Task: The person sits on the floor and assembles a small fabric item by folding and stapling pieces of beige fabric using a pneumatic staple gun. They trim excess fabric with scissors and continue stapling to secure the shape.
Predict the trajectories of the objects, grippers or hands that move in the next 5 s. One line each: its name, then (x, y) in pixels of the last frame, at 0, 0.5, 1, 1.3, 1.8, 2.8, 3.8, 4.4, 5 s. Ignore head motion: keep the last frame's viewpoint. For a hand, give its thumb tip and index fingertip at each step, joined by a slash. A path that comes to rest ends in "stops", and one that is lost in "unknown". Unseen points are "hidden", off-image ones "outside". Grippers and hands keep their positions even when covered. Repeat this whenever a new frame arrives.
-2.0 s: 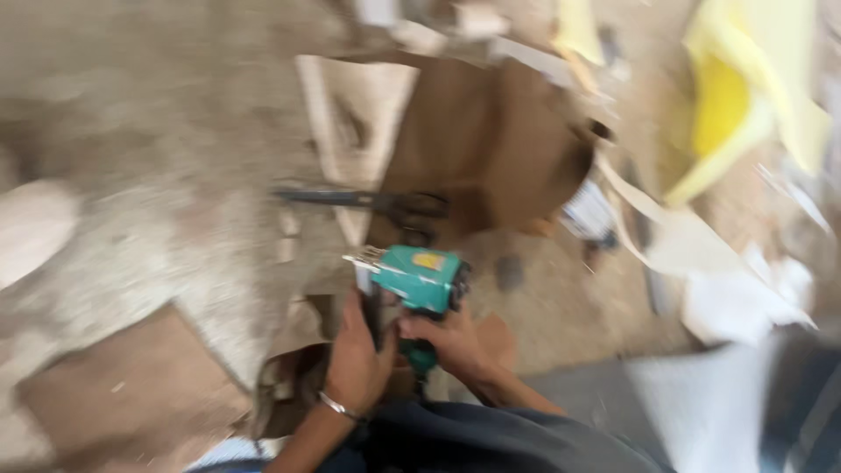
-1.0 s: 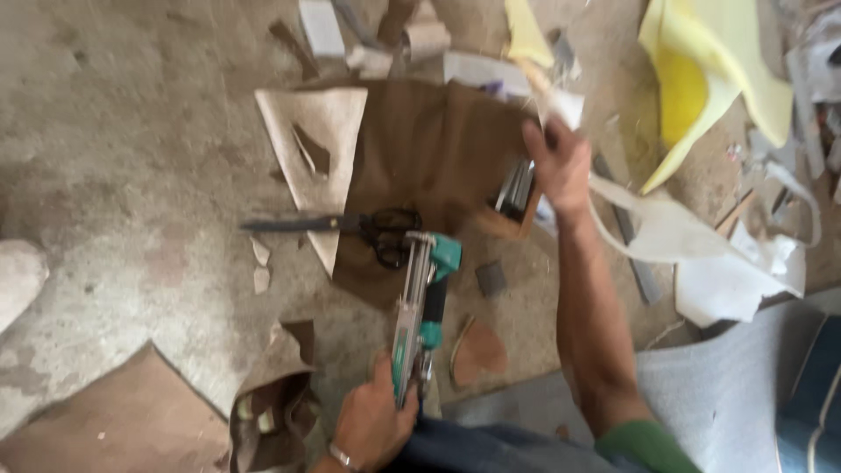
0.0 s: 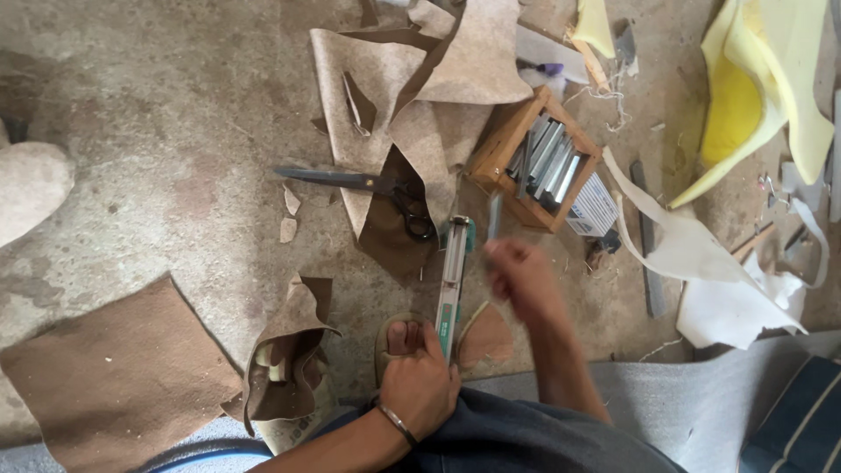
teal pneumatic staple gun: (455, 273) (461, 281) (475, 282) (531, 253) (526, 259) (471, 234) (468, 225) stops
small folded brown and beige fabric item: (289, 357) (289, 357) (289, 357) (289, 357) (289, 357) (289, 357) (322, 300) (286, 286) (303, 284)
strip of metal staples: (494, 218) (467, 272) hidden hidden hidden hidden hidden hidden hidden
left hand: (454, 364)/(423, 317) (453, 373)/(432, 328) (476, 376)/(454, 327) (481, 393)/(472, 337) (469, 364)/(456, 315) (306, 320)/(299, 271) (332, 334)/(290, 304) (242, 283)/(262, 272) (281, 299)/(268, 288)
right hand: (489, 243)/(485, 252) (471, 266)/(472, 290) (477, 267)/(456, 258) (567, 228)/(528, 197) (519, 260)/(496, 241) (463, 253)/(440, 252) (316, 305)/(322, 327) (248, 282)/(261, 302) (315, 294)/(319, 311)

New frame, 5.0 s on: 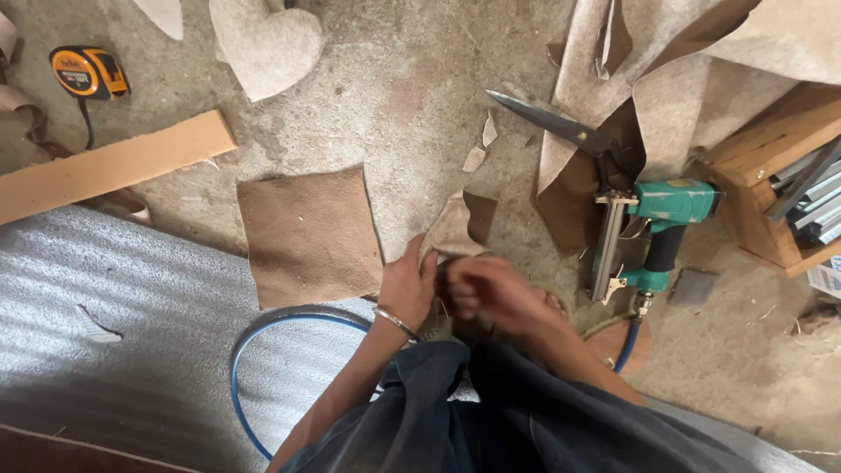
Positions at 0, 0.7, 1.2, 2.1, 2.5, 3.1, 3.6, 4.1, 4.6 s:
teal pneumatic staple gun: (649, 234) (634, 271) (516, 279) (552, 251) (556, 249) (556, 249) (556, 249) (556, 249) (542, 241)
small folded brown and beige fabric item: (453, 239) (468, 259) (473, 252) (459, 268) (475, 289) (493, 282) (480, 315) (417, 256) (437, 263)
left hand: (433, 253)/(424, 235) (452, 266)/(440, 252) (449, 264)/(447, 253) (438, 290)/(424, 278) (464, 305)/(467, 293) (494, 297)/(475, 254) (433, 242)/(453, 264) (411, 261)/(395, 225) (419, 258)/(412, 237)
right hand: (468, 265)/(466, 283) (606, 306)/(619, 280) (529, 325)/(529, 319) (525, 303)/(542, 278) (478, 282)/(491, 285) (509, 277)/(525, 267) (502, 289)/(502, 312) (426, 250)/(425, 263) (523, 269)/(549, 243)

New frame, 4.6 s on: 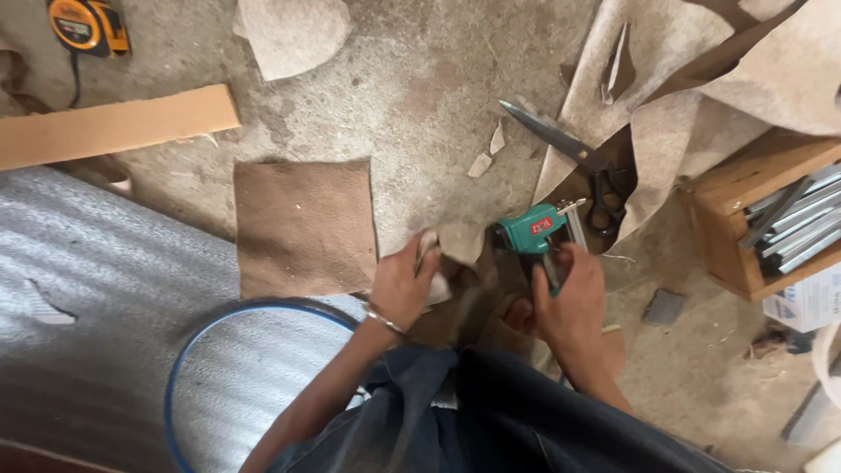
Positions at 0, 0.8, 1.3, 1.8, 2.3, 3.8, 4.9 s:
teal pneumatic staple gun: (543, 247) (518, 324) (516, 314) (514, 305) (538, 307) (502, 296) (495, 299)
small folded brown and beige fabric item: (449, 256) (472, 277) (466, 276) (460, 265) (480, 255) (476, 250) (460, 272)
left hand: (437, 248)/(428, 227) (452, 278)/(449, 264) (445, 302)/(458, 252) (442, 264)/(441, 233) (456, 280)/(459, 238) (470, 247)/(471, 219) (443, 284)/(451, 245)
right hand: (534, 267)/(562, 244) (527, 372)/(532, 362) (519, 361)/(526, 353) (514, 358)/(530, 302) (465, 251)/(470, 283) (477, 341)/(498, 283) (491, 346)/(495, 338)

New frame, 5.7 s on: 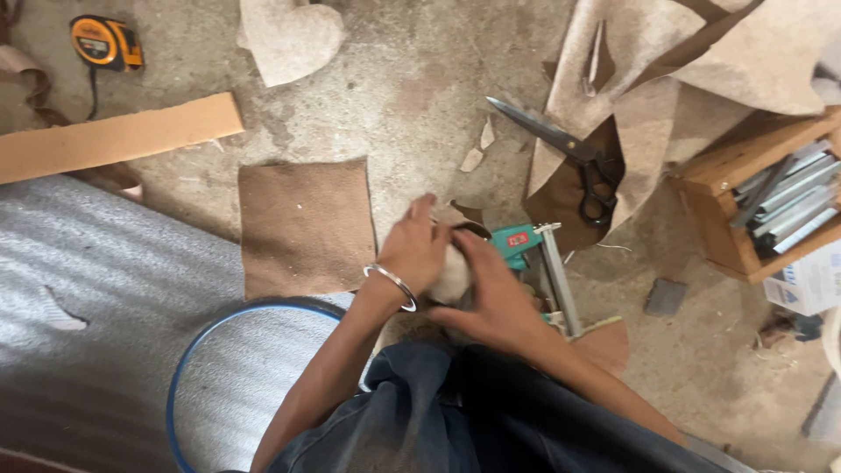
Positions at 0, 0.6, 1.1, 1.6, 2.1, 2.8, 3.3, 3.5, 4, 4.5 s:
teal pneumatic staple gun: (532, 263) (532, 263) (532, 263) (532, 263) (532, 263) (532, 263) (532, 263) (532, 263) (527, 258) (537, 280)
small folded brown and beige fabric item: (453, 256) (477, 241) (479, 256) (450, 224) (441, 221) (439, 216) (437, 205) (444, 213) (458, 214) (451, 220)
left hand: (446, 213)/(434, 190) (481, 214)/(453, 213) (480, 232)/(458, 237) (432, 220)/(407, 185) (427, 263)/(411, 206) (424, 243)/(416, 203) (425, 208)/(419, 186) (435, 210)/(427, 181) (444, 223)/(437, 195) (437, 230)/(431, 197)
right hand: (439, 311)/(461, 237) (464, 267)/(471, 249) (462, 275)/(461, 262) (455, 229)/(448, 216) (412, 227)/(417, 228) (416, 205)/(417, 207) (412, 203)/(399, 211) (417, 218)/(408, 233) (506, 281)/(531, 239) (528, 296)/(539, 289)

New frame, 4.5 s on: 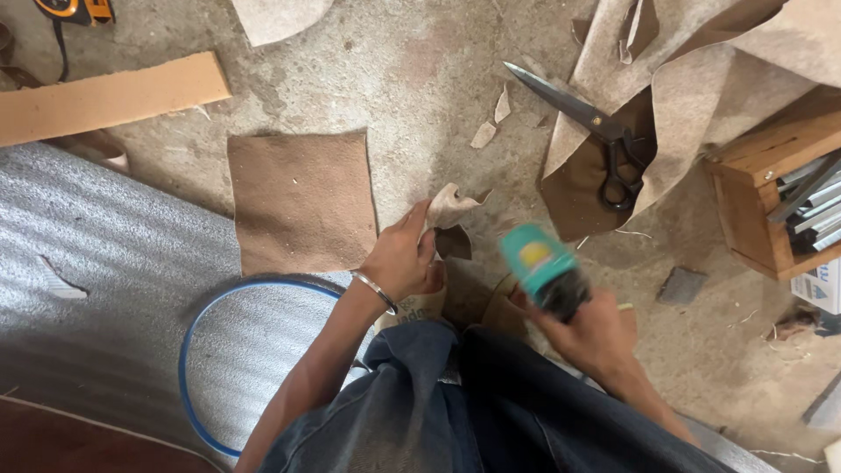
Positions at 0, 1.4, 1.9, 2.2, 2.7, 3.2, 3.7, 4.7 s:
teal pneumatic staple gun: (543, 273) (477, 288) (477, 288) (477, 288) (477, 288) (477, 288) (477, 288) (474, 276)
small folded brown and beige fabric item: (451, 221) (448, 225) (438, 209) (437, 173) (436, 176) (441, 219) (442, 213) (413, 256)
left hand: (435, 231)/(430, 193) (434, 256)/(422, 204) (430, 234)/(427, 189) (428, 214)/(432, 169) (421, 211)/(422, 161) (437, 233)/(423, 202) (431, 206)/(422, 195) (415, 234)/(423, 205)
right hand: (530, 306)/(543, 297) (446, 256)/(463, 225) (416, 211)/(419, 214) (416, 171)/(425, 179) (419, 184)/(427, 189) (420, 219)/(420, 214) (428, 196)/(425, 206) (473, 279)/(476, 263)

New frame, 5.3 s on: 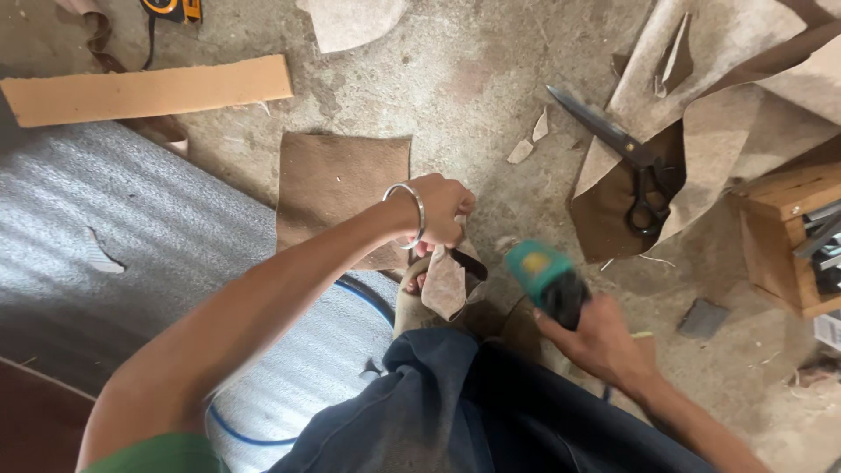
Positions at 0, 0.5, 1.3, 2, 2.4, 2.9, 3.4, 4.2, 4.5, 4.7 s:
teal pneumatic staple gun: (547, 282) (508, 313) (518, 304) (587, 276) (587, 276) (587, 276) (587, 276) (587, 276) (587, 276) hidden
small folded brown and beige fabric item: (448, 273) (449, 277) (460, 272) (505, 242) (496, 205) (494, 181) (480, 224) (477, 224) (461, 219) (454, 228)
left hand: (450, 238)/(460, 228) (464, 246)/(465, 234) (496, 216)/(475, 213) (518, 187)/(493, 176) (489, 169)/(496, 156) (486, 175)/(472, 163) (476, 214)/(475, 189) (462, 257)/(464, 194) (463, 247)/(463, 209) (471, 234)/(473, 204)
right hand: (543, 327)/(557, 295) (525, 342)/(510, 284) (554, 334)/(544, 282) (499, 234)/(508, 222) (478, 189)/(483, 214) (490, 138)/(483, 159) (471, 223)/(472, 237) (451, 218)/(473, 237) (445, 203)/(447, 216) (432, 177)/(425, 183)

